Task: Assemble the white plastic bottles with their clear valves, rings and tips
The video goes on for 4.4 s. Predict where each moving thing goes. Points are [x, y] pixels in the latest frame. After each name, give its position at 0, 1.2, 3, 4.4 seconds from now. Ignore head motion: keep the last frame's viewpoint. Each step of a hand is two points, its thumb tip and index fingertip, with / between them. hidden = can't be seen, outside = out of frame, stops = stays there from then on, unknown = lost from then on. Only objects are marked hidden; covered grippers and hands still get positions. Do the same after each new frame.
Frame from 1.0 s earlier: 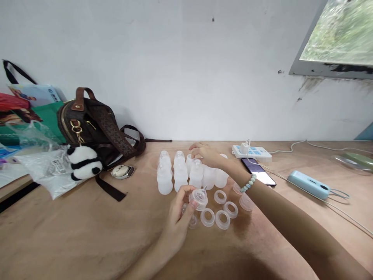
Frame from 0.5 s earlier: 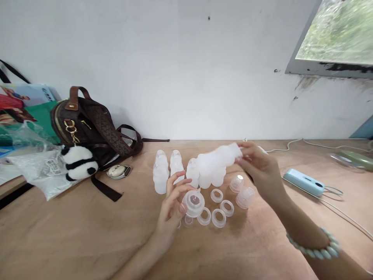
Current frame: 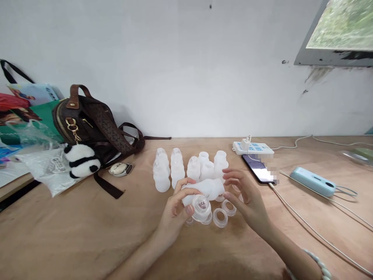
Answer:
white plastic bottle: [203, 190] [195, 193] [208, 222] [194, 198]
clear ring with tip: [200, 207] [219, 191] [228, 211] [217, 192]
left hand: [195, 206]/[204, 200] [193, 191]/[189, 187] [207, 235]/[213, 247] [191, 204]/[192, 200]
right hand: [224, 191]/[224, 181] [229, 190]/[227, 190] [216, 192]/[219, 205] [245, 168]/[244, 173]

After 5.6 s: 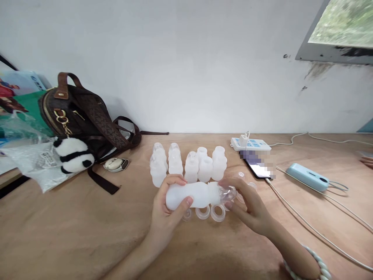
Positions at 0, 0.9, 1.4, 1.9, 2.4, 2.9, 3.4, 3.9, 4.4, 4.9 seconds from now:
white plastic bottle: [189, 195] [199, 205] [200, 188] [191, 175] [191, 171] stops
clear ring with tip: [215, 193] [225, 204] [214, 177] [193, 163] [191, 159] stops
clear dome cap: [228, 194] [233, 205] [218, 174] [194, 160] [192, 156] stops
clear screw ring: [216, 190] [216, 190] [216, 190] [216, 190] [216, 190] [216, 190] [216, 190] [216, 190] [213, 189] [196, 198]
clear valve tip: [179, 203] [179, 203] [179, 203] [179, 203] [179, 203] [179, 203] [179, 202] [179, 202] [185, 194] [194, 197]
left hand: [190, 195]/[185, 189] [199, 206]/[194, 191] [168, 190]/[165, 178] [163, 192]/[160, 183] [163, 188]/[164, 184] [167, 187]/[169, 185] [179, 193]/[189, 186] [172, 205]/[184, 204] [186, 190]/[188, 193] [202, 206]/[194, 192]
right hand: [224, 201]/[218, 187] [214, 215]/[217, 194] [210, 186]/[215, 169] [193, 170]/[191, 156] [194, 163]/[197, 148] [214, 167]/[212, 169] [215, 169]/[212, 172] [218, 172]/[218, 175] [216, 185]/[216, 189] [201, 206]/[193, 196]

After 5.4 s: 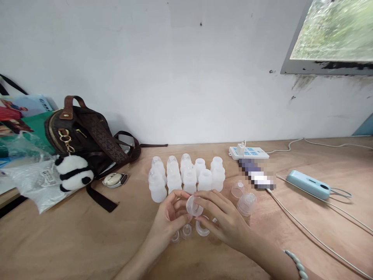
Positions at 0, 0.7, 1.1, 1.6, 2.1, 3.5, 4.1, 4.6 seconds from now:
white plastic bottle: [205, 180] [205, 180] [205, 180] [205, 180] [205, 180] [193, 199] [189, 203] [191, 201]
clear screw ring: [195, 206] [195, 208] [196, 212] [199, 220] [197, 216] [215, 198] [209, 198] [213, 197]
clear valve tip: [195, 206] [197, 206] [199, 210] [203, 215] [204, 211] [219, 196] [216, 194] [219, 194]
left hand: [197, 216]/[191, 202] [200, 219]/[193, 202] [203, 224]/[196, 206] [205, 226]/[194, 216] [205, 225]/[193, 215] [198, 213]/[189, 198] [178, 190]/[184, 198] [185, 200]/[183, 195]
right hand: [199, 214]/[192, 205] [204, 208]/[199, 211] [208, 211]/[202, 216] [209, 206]/[207, 215] [211, 202]/[211, 210] [218, 197]/[212, 191] [210, 206]/[207, 189] [214, 193]/[208, 184]

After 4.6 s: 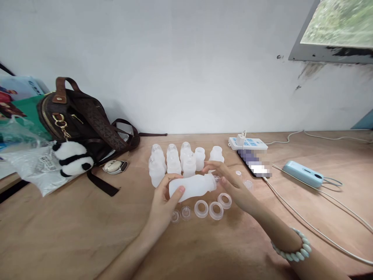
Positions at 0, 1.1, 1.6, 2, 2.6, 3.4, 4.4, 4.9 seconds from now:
white plastic bottle: [189, 187] [194, 191] [195, 197] [202, 203] [189, 194] [181, 186] [190, 197] [195, 189]
clear screw ring: [211, 182] [216, 185] [222, 188] [226, 191] [211, 185] [200, 177] [212, 190] [213, 177]
clear valve tip: [217, 180] hidden hidden hidden [220, 177] [214, 172] [224, 189] [221, 172]
clear dome cap: [238, 175] [238, 175] [238, 175] [238, 175] [238, 175] [235, 156] [226, 189] [222, 172]
left hand: [184, 185]/[182, 181] [192, 197]/[187, 188] [191, 203]/[186, 192] [199, 213]/[194, 200] [188, 199]/[181, 188] [179, 188]/[176, 183] [190, 199]/[186, 191] [191, 194]/[190, 184]
right hand: [213, 179]/[207, 171] [207, 177]/[217, 188] [208, 180]/[213, 186] [209, 176]/[219, 188] [234, 165]/[241, 169] [245, 153]/[239, 152] [210, 199]/[207, 185] [210, 184]/[218, 168]

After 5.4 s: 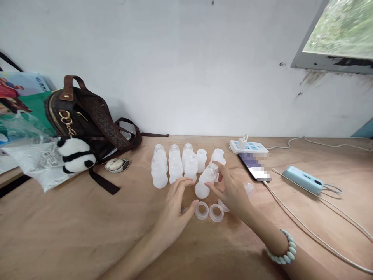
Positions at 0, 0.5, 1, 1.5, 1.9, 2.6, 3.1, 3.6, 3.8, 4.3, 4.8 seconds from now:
white plastic bottle: [205, 185] [205, 180] [204, 169] stops
clear screw ring: [211, 173] [206, 173] [207, 159] stops
clear dome cap: [213, 169] [207, 170] [208, 156] stops
clear screw ring: [202, 210] [202, 210] [202, 210] [202, 210] [202, 210] [201, 192] [197, 197] [197, 196] [197, 196] stops
clear valve tip: hidden hidden hidden hidden hidden [169, 192] [194, 196] [195, 197] [196, 197] [199, 192] [200, 194]
left hand: [196, 198]/[198, 186] [198, 206]/[201, 198] [200, 207]/[206, 194] [200, 206]/[205, 197] [195, 207]/[203, 196] [168, 198]/[172, 195] [194, 204]/[194, 188] [192, 209]/[195, 190] [197, 205]/[196, 190] [199, 197]/[190, 187] [200, 202]/[195, 187]
right hand: [207, 180]/[211, 165] [203, 189]/[211, 189] [205, 194]/[208, 199] [203, 194]/[202, 195] [201, 195]/[201, 195] [198, 199]/[197, 189] [197, 202]/[190, 191] [198, 202]/[190, 193] [199, 201]/[190, 194] [197, 198]/[198, 185] [202, 192]/[205, 200]

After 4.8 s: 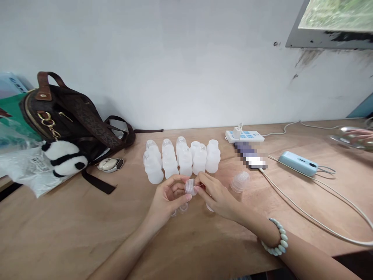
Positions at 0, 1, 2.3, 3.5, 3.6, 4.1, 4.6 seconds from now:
clear screw ring: [190, 187] [191, 195] [183, 185] [182, 189] [181, 189] [183, 196] [180, 193]
white plastic bottle: [195, 146] [195, 146] [195, 146] [195, 146] [192, 147] [205, 131] [182, 173]
left hand: [194, 195]/[189, 181] [198, 202]/[193, 190] [189, 191]/[186, 180] [189, 195]/[188, 182] [189, 194]/[187, 182] [192, 207]/[173, 162] [188, 198]/[177, 170]
right hand: [196, 185]/[199, 193] [195, 185]/[208, 198] [205, 172]/[209, 182] [203, 145]/[195, 146] [197, 146]/[192, 145] [222, 136]/[222, 138] [209, 177]/[209, 163]

